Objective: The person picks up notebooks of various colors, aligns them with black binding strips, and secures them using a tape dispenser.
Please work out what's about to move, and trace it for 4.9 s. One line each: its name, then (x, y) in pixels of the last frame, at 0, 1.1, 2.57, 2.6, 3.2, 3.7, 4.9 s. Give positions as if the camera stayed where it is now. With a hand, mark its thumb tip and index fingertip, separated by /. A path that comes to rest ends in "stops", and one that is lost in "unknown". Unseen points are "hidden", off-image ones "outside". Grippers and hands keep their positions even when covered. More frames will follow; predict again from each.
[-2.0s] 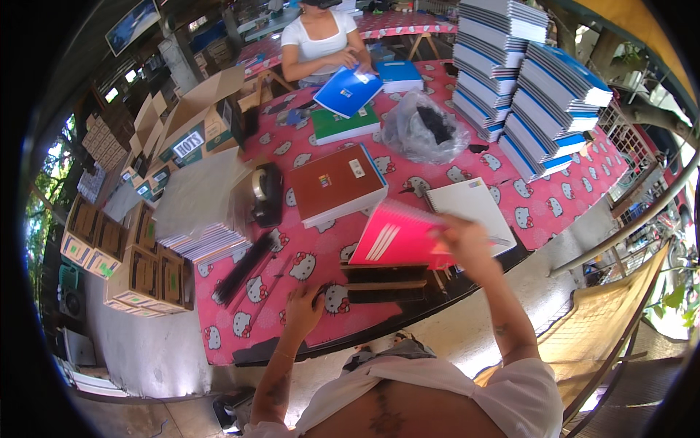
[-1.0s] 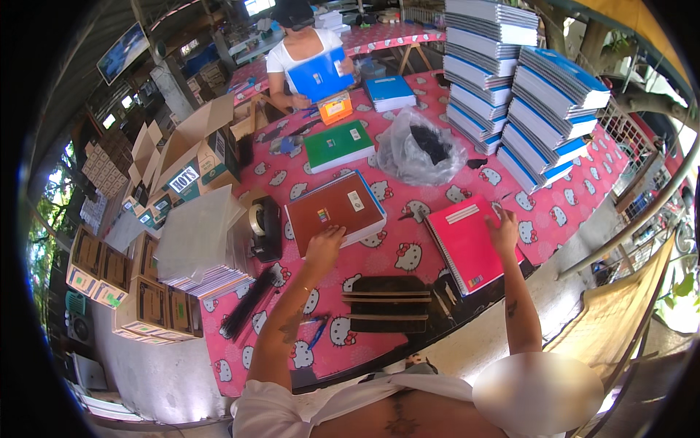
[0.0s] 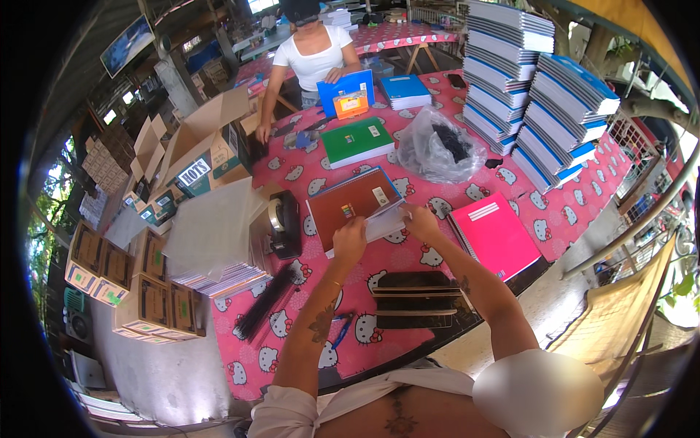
brown notebook: (354, 205) (437, 242) (422, 285) (421, 286) (419, 285) stops
thin black spiral binding coil: hidden hidden (310, 295) (310, 302) (318, 300) (315, 298) (322, 284)
left hand: (367, 222)/(365, 220) (384, 251)/(380, 229) (331, 291)/(328, 281) (336, 295)/(333, 284) (351, 293)/(347, 285) (347, 286)/(342, 280) (372, 284)/(359, 260)
right hand: (406, 219)/(404, 208) (478, 269)/(475, 256) (368, 289)/(365, 278) (367, 288)/(364, 278) (365, 284)/(363, 277) (364, 284)/(362, 279) (394, 281)/(388, 272)

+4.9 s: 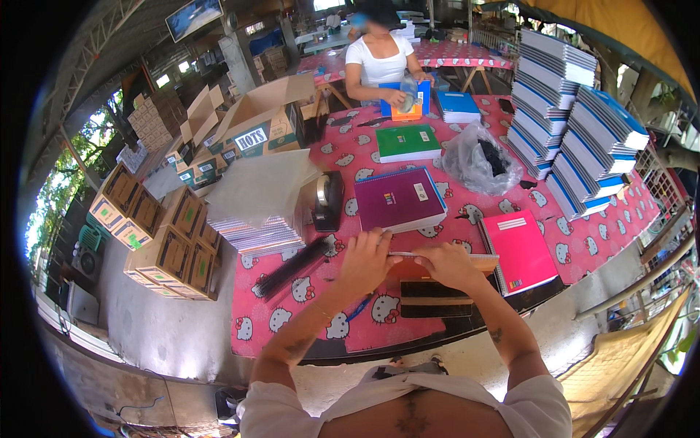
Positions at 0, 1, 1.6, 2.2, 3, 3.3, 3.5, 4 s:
thin black spiral binding coil: (352, 252) (358, 254) (371, 247) (378, 251) (399, 250) (401, 248) (402, 246) (413, 246)
left hand: (398, 261)/(391, 237) (409, 284)/(391, 250) (417, 295)/(410, 264) (430, 267)/(414, 234) (439, 287)/(429, 252) (447, 271)/(435, 234) (451, 287)/(444, 249) (467, 288)/(462, 249)
right hand: (418, 261)/(414, 253) (417, 261)/(416, 252) (438, 263)/(433, 249) (436, 265)/(431, 242) (459, 270)/(454, 258) stops

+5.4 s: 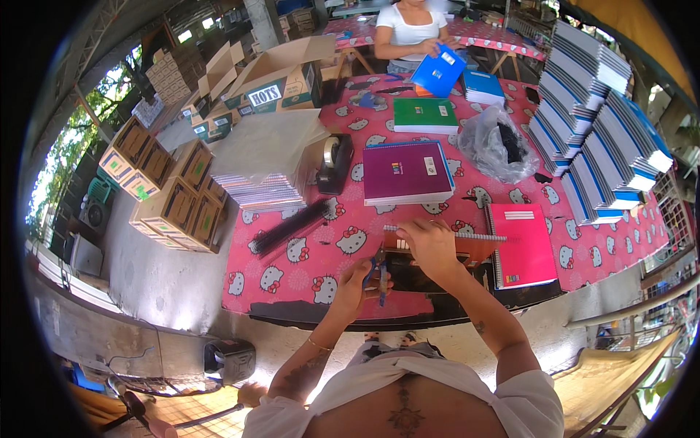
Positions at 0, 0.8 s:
blue-handled pliers: (378, 274) (343, 271)
thin black spiral binding coil: (446, 233) (432, 238)
left hand: (364, 262)/(375, 260) (344, 268)/(345, 255)
right hand: (401, 236)/(404, 228) (498, 224)/(507, 206)

